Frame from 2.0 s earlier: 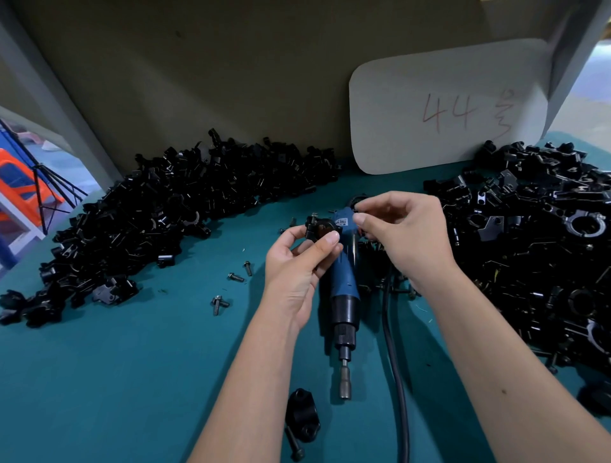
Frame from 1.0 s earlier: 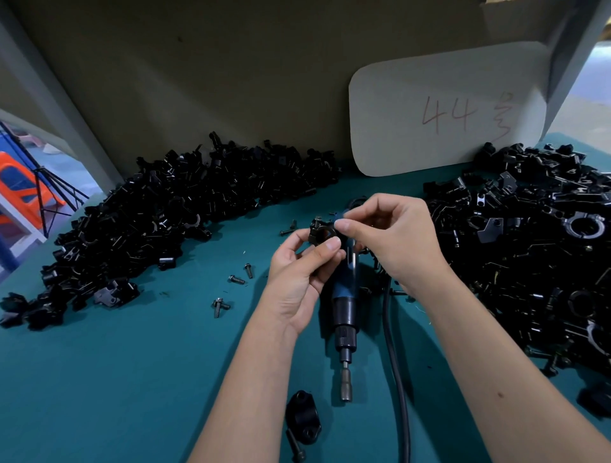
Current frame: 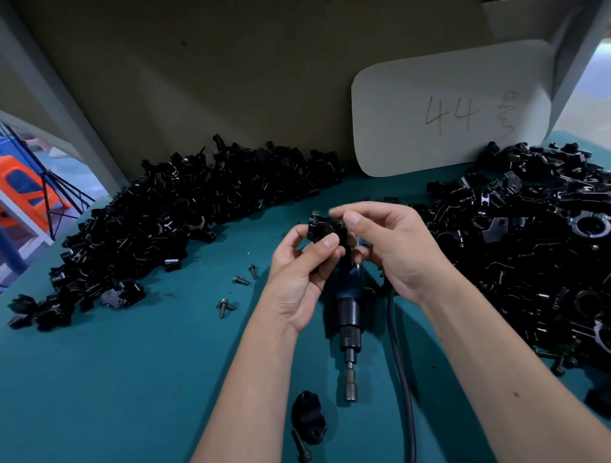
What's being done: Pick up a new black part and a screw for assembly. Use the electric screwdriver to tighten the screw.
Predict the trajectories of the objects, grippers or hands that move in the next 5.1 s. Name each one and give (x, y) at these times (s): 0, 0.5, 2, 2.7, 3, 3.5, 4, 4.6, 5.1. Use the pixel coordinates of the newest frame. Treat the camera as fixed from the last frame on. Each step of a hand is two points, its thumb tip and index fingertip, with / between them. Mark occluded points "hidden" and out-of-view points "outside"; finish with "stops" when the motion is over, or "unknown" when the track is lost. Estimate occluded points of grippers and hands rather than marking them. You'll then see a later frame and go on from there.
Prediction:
blue electric screwdriver: (349, 289) (349, 289) (349, 289) (349, 289) (349, 289) (349, 289) (349, 289) (344, 288) (376, 225)
black clamp with screws: (326, 230) (324, 229) (336, 236) (338, 236) (335, 237) (315, 236) (310, 242) (297, 254) (294, 259)
left hand: (337, 242)/(324, 232) (341, 243)/(322, 231) (344, 243)/(332, 238) (342, 244)/(331, 237) (340, 242)/(327, 237) (310, 225)/(309, 228) (308, 225)/(312, 235) (296, 236)/(295, 253) (299, 240)/(294, 256)
right hand: (344, 217)/(333, 215) (341, 217)/(339, 219) (331, 218)/(350, 231) (338, 215)/(347, 231) (328, 216)/(341, 233) (325, 230)/(329, 209) (312, 247)/(314, 224) (319, 257)/(363, 235) (369, 198)/(374, 210)

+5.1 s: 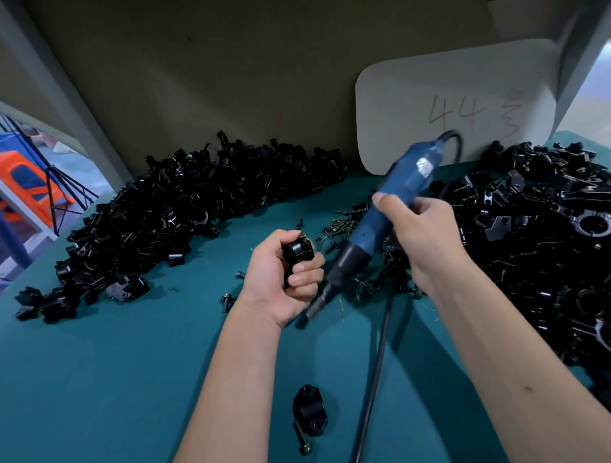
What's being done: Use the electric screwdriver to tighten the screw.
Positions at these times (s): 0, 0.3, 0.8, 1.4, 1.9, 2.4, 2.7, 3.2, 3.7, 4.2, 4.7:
blue electric screwdriver: (379, 221) (443, 190) (453, 206) (453, 212) (450, 212) (449, 213) (446, 214) (447, 213) (453, 205) (450, 193) (462, 193)
black clamp with screws: (297, 255) (302, 264) (312, 272) (311, 272) (310, 274) (309, 274) (309, 274) (307, 267) (306, 262) (307, 273) (300, 270)
left hand: (302, 236)/(297, 252) (308, 249)/(296, 261) (323, 264)/(303, 268) (324, 263)/(309, 274) (325, 264)/(311, 277) (324, 265)/(312, 279) (325, 264)/(311, 279) (324, 264)/(307, 278) (328, 258)/(302, 277) (321, 268)/(301, 281) (309, 259)/(294, 270)
right hand: (373, 195)/(377, 208) (430, 152)/(438, 165) (446, 163)/(457, 178) (440, 181)/(454, 195) (438, 183)/(454, 194) (437, 184)/(449, 196) (434, 184)/(448, 198) (434, 183)/(450, 197) (441, 174)/(454, 185) (441, 147)/(446, 171) (460, 136)/(461, 164)

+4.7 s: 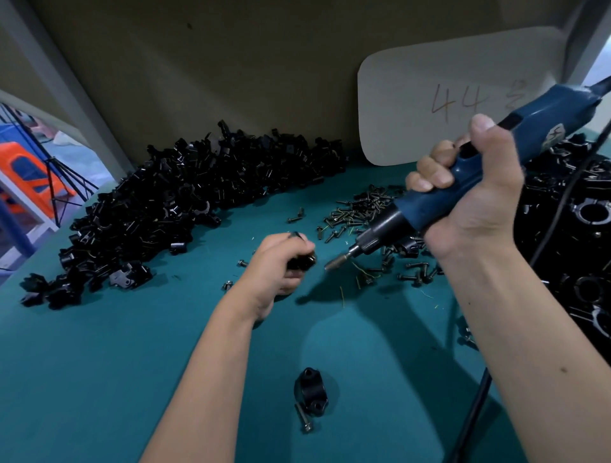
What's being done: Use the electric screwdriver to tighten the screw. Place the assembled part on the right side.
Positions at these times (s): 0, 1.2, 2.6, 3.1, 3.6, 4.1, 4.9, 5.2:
blue electric screwdriver: (463, 178) (461, 192) (452, 189) (451, 192) (452, 191) (354, 252) (358, 276) (358, 276)
black clamp with screws: (302, 258) (309, 253) (313, 253) (309, 250) (288, 241) (272, 234) (351, 221) (480, 178)
left hand: (310, 247)/(295, 257) (342, 254)/(320, 245) (339, 252)/(324, 233) (326, 252)/(313, 247) (311, 233)/(301, 241) (253, 219)/(265, 227) (342, 200)/(351, 221) (457, 175)/(469, 180)
right hand: (463, 121)/(463, 150) (458, 153)/(466, 170) (448, 150)/(456, 171) (444, 157)/(455, 173) (460, 137)/(456, 164) (335, 229)/(356, 209) (359, 198)/(358, 208) (497, 157)/(495, 169)

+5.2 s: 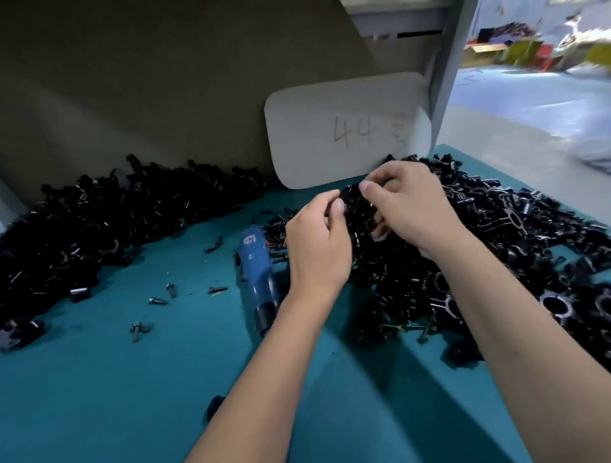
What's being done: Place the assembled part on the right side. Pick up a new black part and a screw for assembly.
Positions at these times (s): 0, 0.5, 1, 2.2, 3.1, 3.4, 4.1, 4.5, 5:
black clamp body: hidden hidden hidden (316, 195) (312, 199) (313, 196) (229, 226) (214, 259) (219, 248)
black clamp cap: hidden hidden hidden hidden hidden hidden (263, 202) (254, 237) (247, 235)
left hand: (333, 200)/(345, 203) (358, 197)/(360, 214) (174, 237)/(165, 229) (314, 191)/(317, 197) (306, 203)/(308, 196) (310, 200)/(308, 196) (223, 222)/(227, 228) (185, 247)/(219, 253) (216, 250)/(226, 239)
right hand: (364, 183)/(365, 193) (384, 178)/(392, 185) (200, 223)/(197, 214) (348, 189)/(348, 185) (368, 188)/(360, 177) (350, 191)/(341, 190) (258, 215)/(252, 195) (254, 252)/(245, 228) (260, 231)/(247, 229)

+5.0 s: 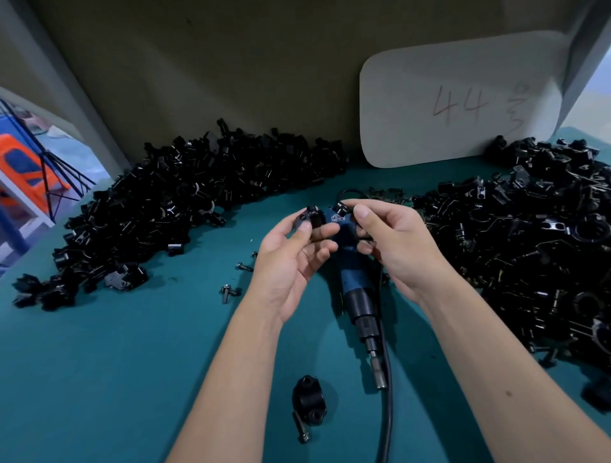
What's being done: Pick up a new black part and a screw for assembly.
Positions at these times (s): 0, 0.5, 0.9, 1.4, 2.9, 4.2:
black clamp body: (310, 222) (320, 219) (316, 223) (314, 232) (318, 233) (330, 237)
black clamp cap: (343, 212) (330, 209) (325, 214) (323, 223) (329, 224) (329, 228)
left hand: (308, 225)/(318, 213) (324, 218)/(333, 217) (316, 225)/(320, 208) (312, 226)/(316, 219) (317, 226)/(320, 219) (341, 241)/(332, 231)
right hand: (357, 210)/(343, 205) (340, 217)/(331, 196) (331, 222)/(330, 205) (327, 231)/(324, 207) (335, 228)/(337, 218) (335, 223)/(339, 229)

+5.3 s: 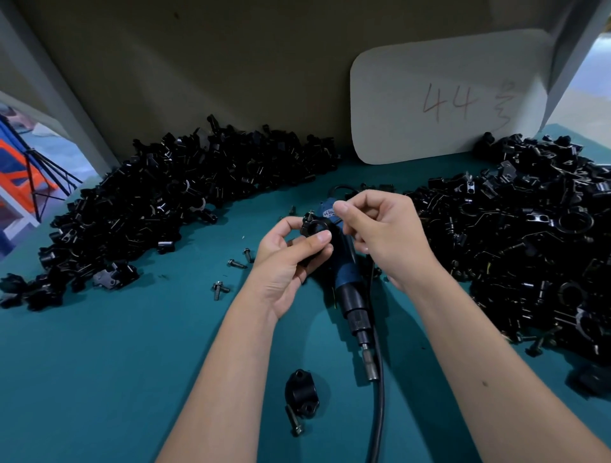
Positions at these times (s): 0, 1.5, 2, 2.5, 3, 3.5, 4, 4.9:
small metal screw: (308, 219) (310, 209) (314, 210) (301, 204) (310, 208) hidden hidden hidden
left hand: (330, 238)/(314, 227) (328, 231)/(325, 215) (331, 235)/(324, 218) (320, 227)/(314, 214) (326, 232)/(319, 219) (332, 232)/(324, 223) (336, 237)/(319, 226) (331, 233)/(314, 223)
right hand: (336, 205)/(341, 220) (335, 196)/(326, 207) (326, 210)/(341, 219) (335, 206)/(326, 205) (329, 214)/(337, 217) (324, 216)/(327, 215) (318, 208)/(343, 227) (322, 201)/(334, 219)

